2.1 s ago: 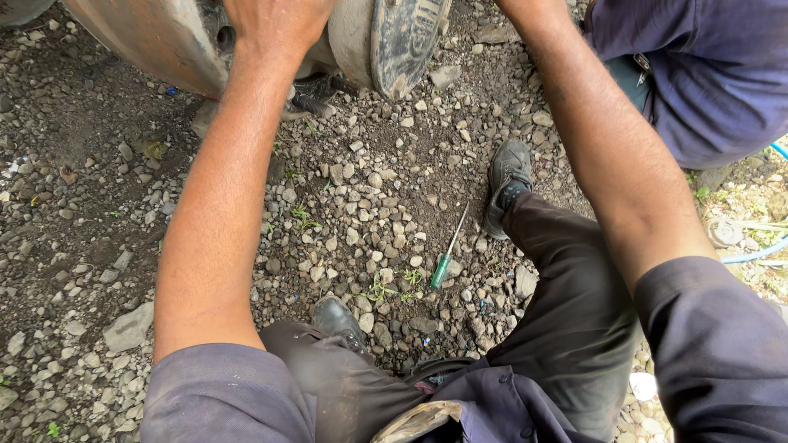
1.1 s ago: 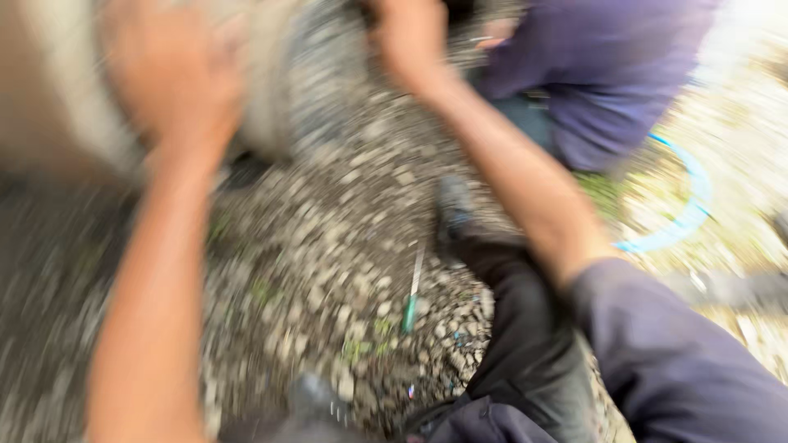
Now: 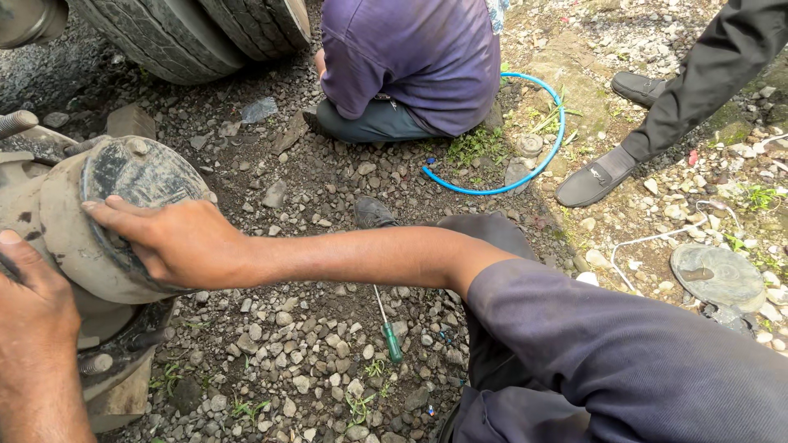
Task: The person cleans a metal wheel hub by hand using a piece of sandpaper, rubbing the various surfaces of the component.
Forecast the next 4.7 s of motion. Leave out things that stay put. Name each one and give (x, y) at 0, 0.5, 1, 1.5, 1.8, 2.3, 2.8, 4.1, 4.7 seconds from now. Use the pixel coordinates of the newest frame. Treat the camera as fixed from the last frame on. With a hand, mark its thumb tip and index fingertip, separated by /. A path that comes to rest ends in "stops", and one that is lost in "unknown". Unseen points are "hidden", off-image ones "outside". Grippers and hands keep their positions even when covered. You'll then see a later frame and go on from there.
grey piece of sandpaper: (108, 218) (153, 225) (166, 212) (171, 223) (168, 218) (152, 231) (152, 236) (161, 232) (158, 249)
left hand: (17, 256)/(20, 270) (14, 252)/outside (24, 258)/(22, 262) (25, 265)/(27, 276) (18, 279)/(17, 281) (36, 271)/(41, 274) (33, 273)/(48, 281) (3, 246)/(12, 261) (5, 257)/(16, 271)
right hand: (146, 248)/(88, 200) (192, 248)/(156, 216) (206, 238)/(170, 201) (202, 261)/(174, 224) (198, 250)/(167, 214) (189, 261)/(159, 229) (191, 265)/(159, 233) (200, 262)/(173, 227) (200, 278)/(166, 247)

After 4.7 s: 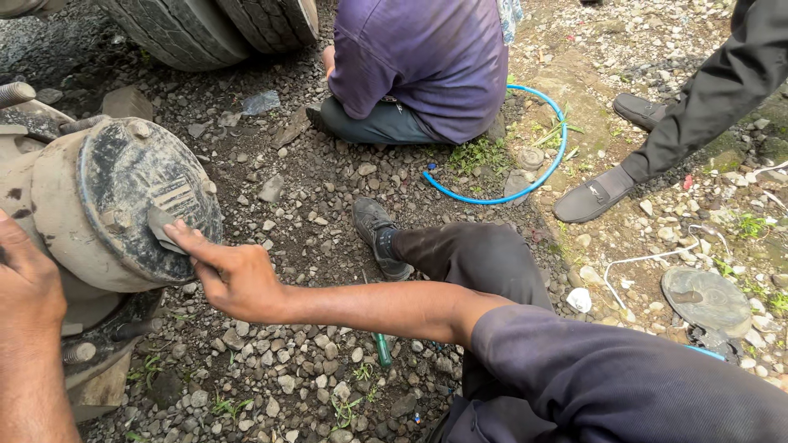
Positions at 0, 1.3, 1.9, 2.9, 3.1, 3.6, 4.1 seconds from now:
grey piece of sandpaper: (166, 229) (168, 228) (167, 224) (203, 223) hidden hidden hidden
right hand: (205, 262)/(174, 228) (204, 263)/(173, 225) (203, 260)/(172, 222) (233, 237)/(213, 212) (245, 216)/(229, 198) (290, 241)/(271, 232) (241, 188)/(195, 170)

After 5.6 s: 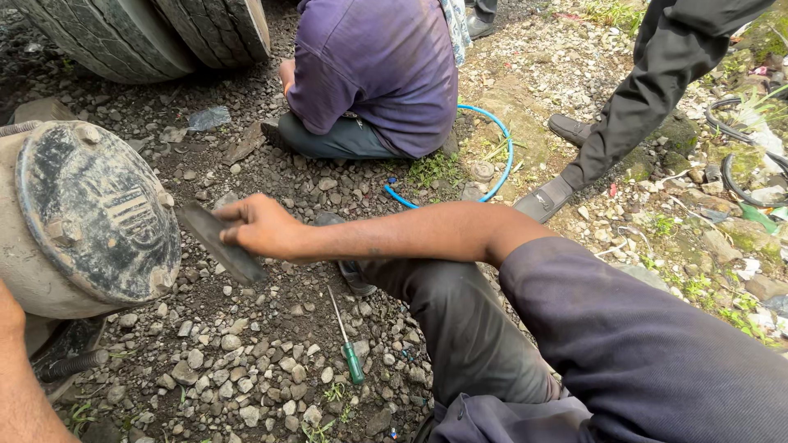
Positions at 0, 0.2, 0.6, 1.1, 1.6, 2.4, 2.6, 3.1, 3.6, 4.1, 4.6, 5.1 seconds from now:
grey piece of sandpaper: (219, 242) (145, 156) (33, 172) (26, 167) (38, 158) (34, 194) (51, 177) (39, 149) (63, 149) (85, 150) (34, 161) (48, 159)
right hand: (223, 234)/(203, 215) (176, 181)/(150, 147) (98, 210)/(52, 170) (90, 203)/(54, 159) (76, 208)/(6, 151) (78, 197)/outside (87, 213)/(18, 187) (103, 165)/(21, 126) (108, 142)/(94, 134) (117, 155)/(68, 133) (97, 186)/(36, 142) (100, 188)/(41, 138)

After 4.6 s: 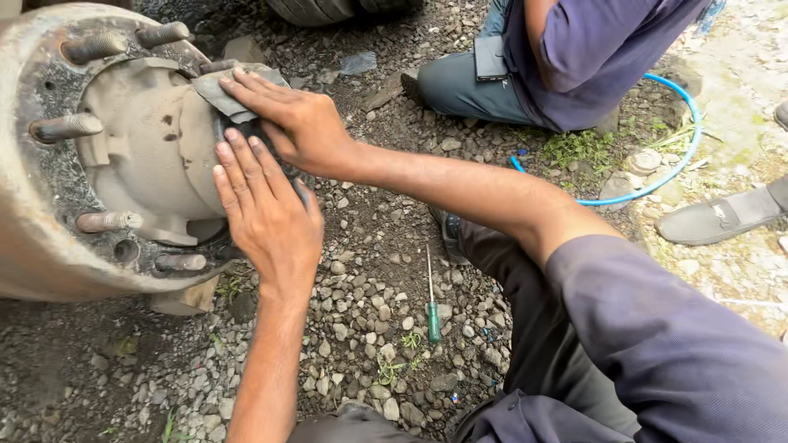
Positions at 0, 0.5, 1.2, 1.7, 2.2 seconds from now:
right hand: (266, 119)/(234, 79) (268, 120)/(237, 76) (266, 124)/(236, 78) (266, 118)/(241, 77) (259, 133)/(238, 83)

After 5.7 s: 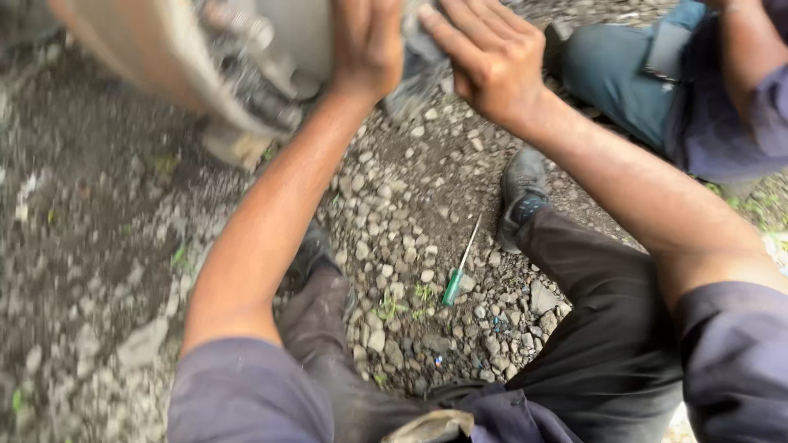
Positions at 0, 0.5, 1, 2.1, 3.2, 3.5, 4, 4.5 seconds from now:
grey piece of sandpaper: (421, 34) (463, 0) outside outside outside outside outside outside
right hand: (448, 57)/(424, 23) (450, 62)/(426, 34) (495, 4)/outside (459, 16)/outside (446, 14)/outside outside outside outside

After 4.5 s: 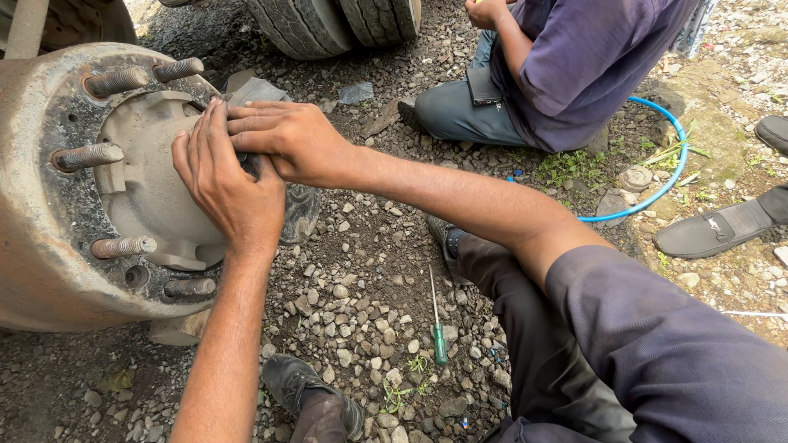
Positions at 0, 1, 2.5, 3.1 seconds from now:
right hand: (252, 151)/(225, 137) (266, 144)/(231, 119) (259, 143)/(230, 132) (255, 151)/(232, 135)

